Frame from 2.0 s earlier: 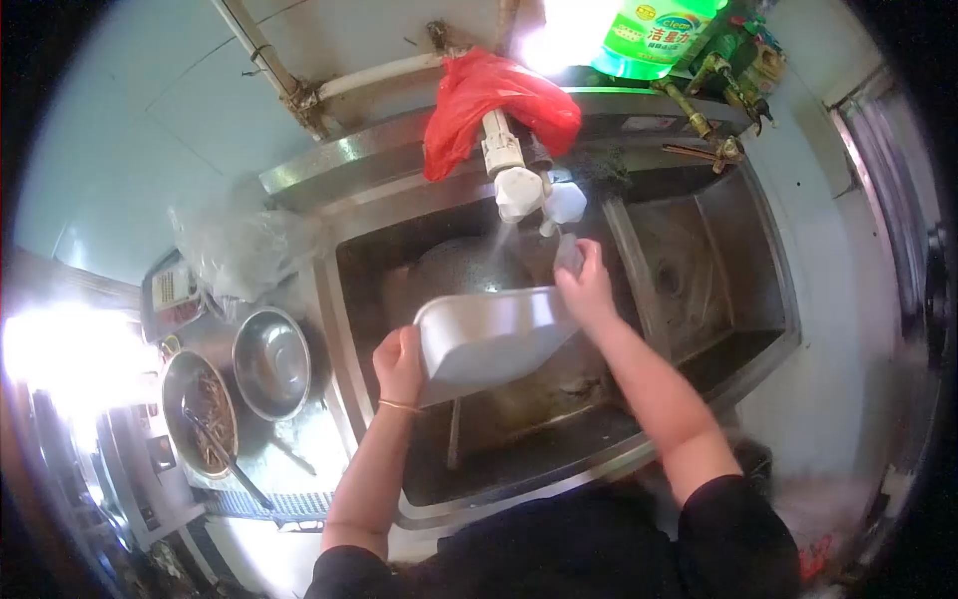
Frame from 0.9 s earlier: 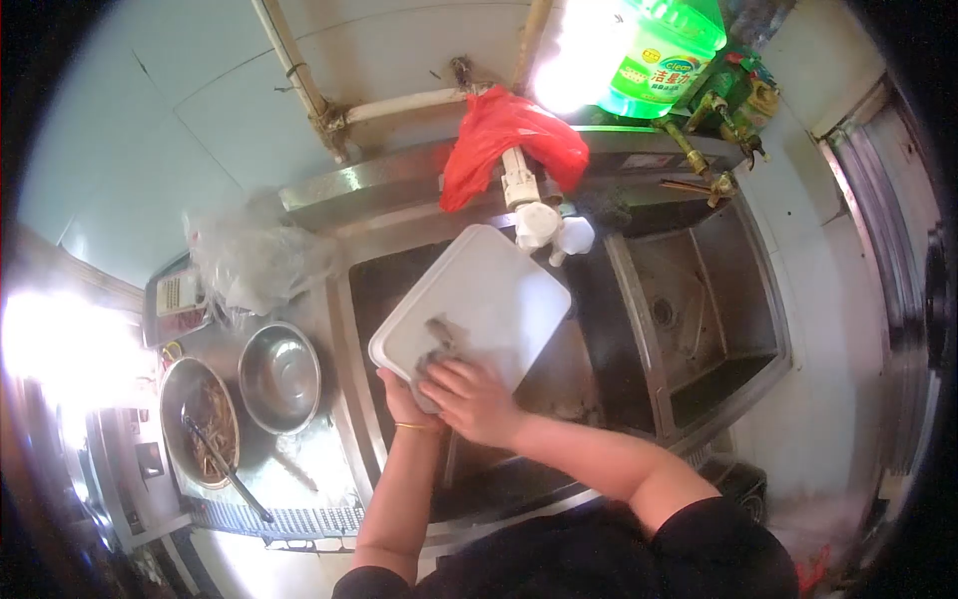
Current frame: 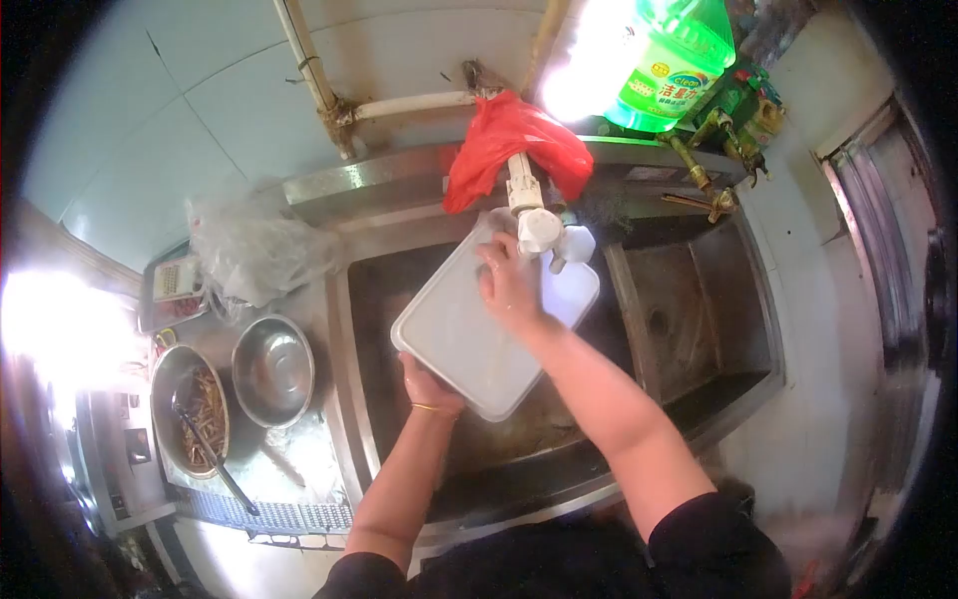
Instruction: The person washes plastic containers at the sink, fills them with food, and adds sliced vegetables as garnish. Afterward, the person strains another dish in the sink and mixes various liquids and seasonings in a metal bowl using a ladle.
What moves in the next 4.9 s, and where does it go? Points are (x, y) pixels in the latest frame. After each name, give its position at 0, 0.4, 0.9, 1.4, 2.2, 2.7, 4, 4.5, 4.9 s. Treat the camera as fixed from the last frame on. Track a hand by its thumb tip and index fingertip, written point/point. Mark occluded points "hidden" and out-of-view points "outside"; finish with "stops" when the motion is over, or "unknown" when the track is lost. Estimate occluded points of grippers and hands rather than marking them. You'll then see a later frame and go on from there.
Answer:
white rectangular plastic container: (491, 317) (475, 300) (487, 292) (484, 305) (479, 326) (533, 331) (559, 341) (480, 306) (504, 377)
small gray scrubbing rag: (495, 235) (471, 299) (479, 301) (525, 279) hidden hidden hidden hidden hidden
left hand: (402, 351)/(434, 326) (393, 343)/(424, 318) (409, 337)/(437, 311) (406, 344)/(439, 319) (374, 304)/(418, 298) (454, 295)/(473, 297) (485, 294)/(483, 278) (500, 396)/(459, 355) (409, 360)/(428, 349)
right hand: (476, 270)/(485, 257) (460, 287)/(463, 280) (467, 321)/(454, 301) (520, 279)/(524, 275) (606, 326)/(605, 331) (609, 362)/(615, 341) (589, 409)/(592, 400) (508, 385)/(492, 391) (588, 400)/(571, 399)

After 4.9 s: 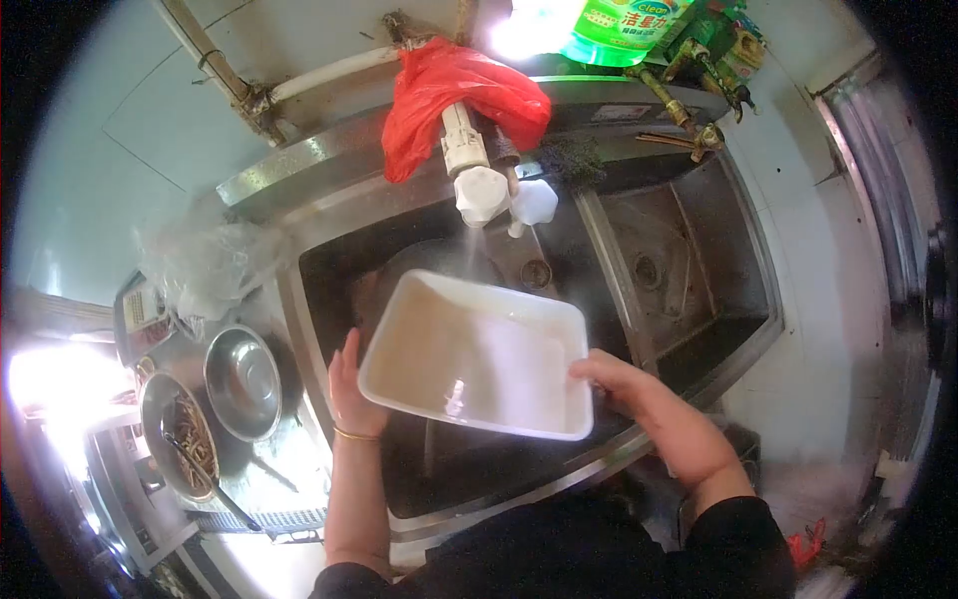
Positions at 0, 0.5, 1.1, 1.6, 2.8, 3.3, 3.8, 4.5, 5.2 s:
white rectangular plastic container: (476, 356) (512, 320) (445, 307) (408, 329) (383, 344) (458, 326) (406, 333) (400, 344) (365, 365)
small gray scrubbing rag: hidden hidden hidden hidden (475, 327) (406, 299) (464, 359) (492, 357) (664, 399)
left hand: (365, 358)/(386, 339) (413, 335)/(437, 329) (371, 338)/(383, 306) (352, 382)/(347, 353) (365, 404)/(338, 365) (405, 377)/(398, 346) (372, 389)/(355, 354) (352, 418)/(341, 378) (346, 457)/(302, 420)
right hand: (571, 374)/(553, 371) (597, 319)/(588, 313) (541, 290)/(550, 285) (587, 220)/(567, 175) (477, 349)/(473, 328) (405, 329)/(387, 291) (453, 369)/(459, 361) (490, 399)/(487, 378) (653, 403)/(667, 399)

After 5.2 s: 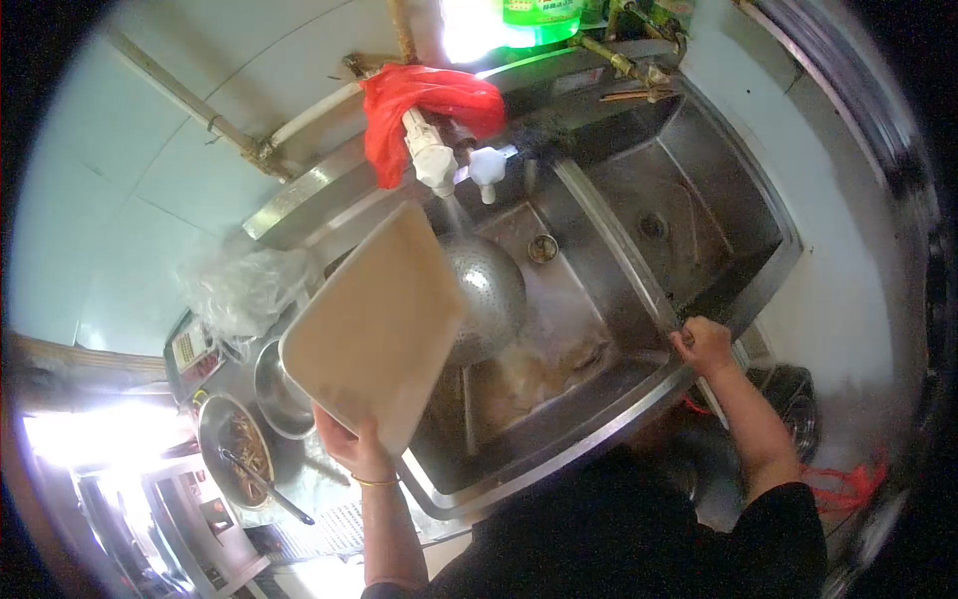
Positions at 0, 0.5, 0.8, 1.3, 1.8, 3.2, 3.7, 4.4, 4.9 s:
white rectangular plastic container: (377, 328) (378, 325) (444, 348) (490, 297) (395, 317) (399, 375) (502, 501) (673, 523) outside
left hand: (368, 409)/(330, 384) (385, 423)/(329, 413) (402, 410)/(403, 385) (452, 369)/(463, 346) (389, 392)/(371, 366) (404, 422)/(381, 397) (499, 508)/(449, 496) (636, 572)/(661, 563) outside
right hand: (673, 339)/(687, 333) (668, 365)/(690, 323) (661, 365)/(679, 321) (660, 365)/(669, 326) (566, 275)/(547, 258) (427, 212)/(434, 177) (520, 325)/(508, 332) (634, 417)/(607, 408) (458, 478)/(431, 449)

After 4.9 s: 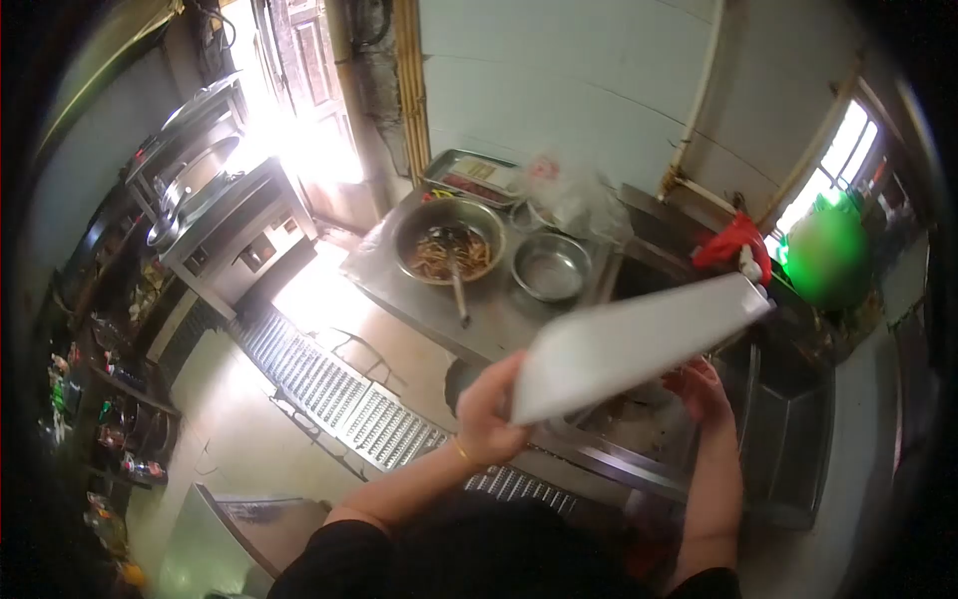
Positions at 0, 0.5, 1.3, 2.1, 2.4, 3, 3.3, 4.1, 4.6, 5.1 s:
white rectangular plastic container: (636, 347) (246, 300) (333, 279) (423, 264) stops
large metal mixing bowl: (449, 243) (449, 243) (457, 233) (448, 236) (425, 216) (420, 224) (416, 219) (424, 214) (422, 196) (430, 186)
long metal ladle: (455, 276) (455, 276) (479, 262) (446, 267) (426, 214) (416, 218) (415, 221) (451, 266) (465, 228) (473, 252)
pile of pale marinated food strips: (451, 256) (451, 256) (455, 257) (446, 254) (416, 230) (416, 218) (413, 218) (417, 235) (438, 229) (438, 229)
left hand: (530, 404)/(531, 362) (222, 350)/(203, 335) (308, 317)/(297, 315) (412, 288)/(423, 284) (388, 249)/(399, 243) (378, 253)/(391, 253) (377, 250)/(388, 248) (388, 237)/(375, 207) (389, 230)/(374, 195) (394, 222)/(375, 190)
right hand: (690, 366)/(675, 351) (489, 298)/(492, 298) (497, 271)/(498, 278) (464, 281)/(462, 290) (427, 271)/(436, 254) (422, 266)/(426, 251) (423, 270)/(427, 253) (451, 324)/(459, 307) (461, 291)/(471, 267) (482, 321)/(487, 295)

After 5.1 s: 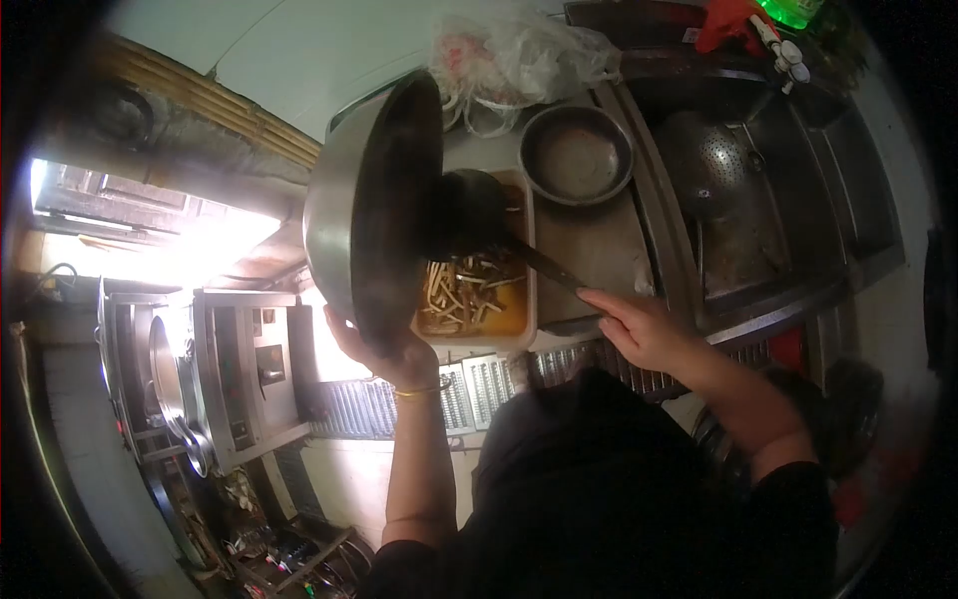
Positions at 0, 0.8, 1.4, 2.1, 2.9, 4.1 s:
white rectangular plastic container: (474, 264) (466, 271) (467, 255) (431, 212) (429, 202) (434, 156)
large metal mixing bowl: (374, 210) (306, 270) (387, 163) hidden hidden hidden
long metal ladle: (522, 250) (324, 331) (361, 208) hidden hidden hidden
pile of pale marinated food strips: (467, 282) (461, 267) (466, 250) (431, 205) (431, 188) (426, 136)
left hand: (394, 314)/(327, 307) (296, 331)/(304, 314) (346, 190)/(359, 195) (446, 115)/(455, 150) (472, 151)/(487, 166) (439, 152)/(462, 144)
right hand: (604, 324)/(584, 289) (520, 300)/(535, 286) (462, 327)/(479, 318) (369, 262)/(398, 262) (346, 231)/(369, 247) (439, 123)/(494, 83)

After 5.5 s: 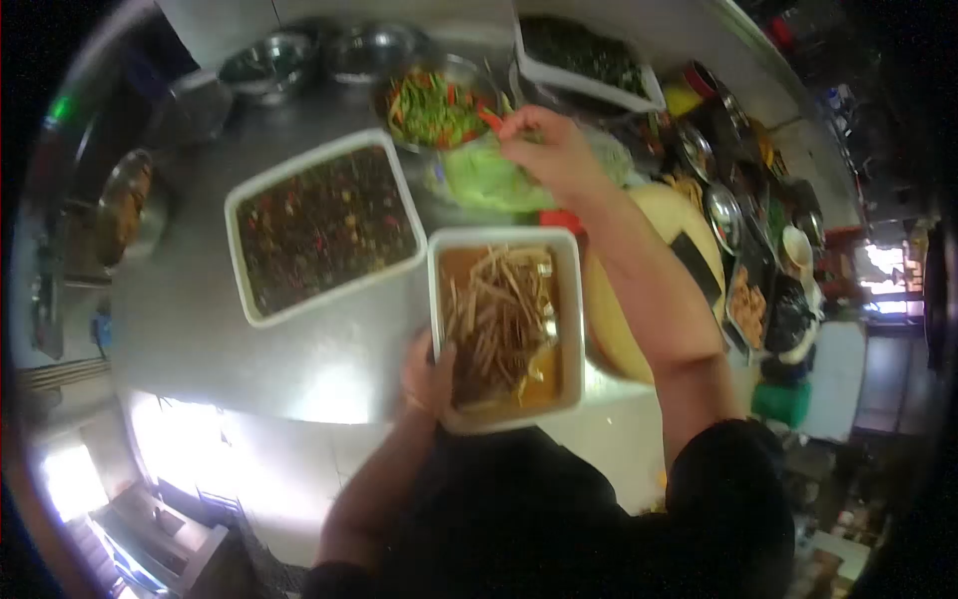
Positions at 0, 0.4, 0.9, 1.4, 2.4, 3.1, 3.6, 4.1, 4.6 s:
handful of sliced green and red vegetables: (494, 121) (521, 304) (506, 325) stops
handful of sliced green and red vegetables: hidden hidden hidden (435, 102) (508, 272) (485, 272) stops
teal cloth: (662, 310) (662, 310) (662, 310) (662, 310) (662, 310) (662, 310) (662, 310) (665, 281) (659, 254)
left hand: (452, 349)/(442, 333) (455, 345)/(439, 327) (388, 303)/(382, 280) (395, 304)/(377, 276) (395, 303)/(385, 274) (450, 367)/(448, 343) (449, 382)/(445, 352) (480, 377)/(463, 351) (840, 503)/(860, 461)
right hand: (500, 147)/(506, 143) (508, 335)/(514, 299) (529, 351)/(528, 330) (426, 98)/(434, 73) (516, 270)/(518, 256) (526, 377)/(538, 336) (590, 367)/(653, 320) (662, 309)/(674, 288) (669, 273)/(674, 251)

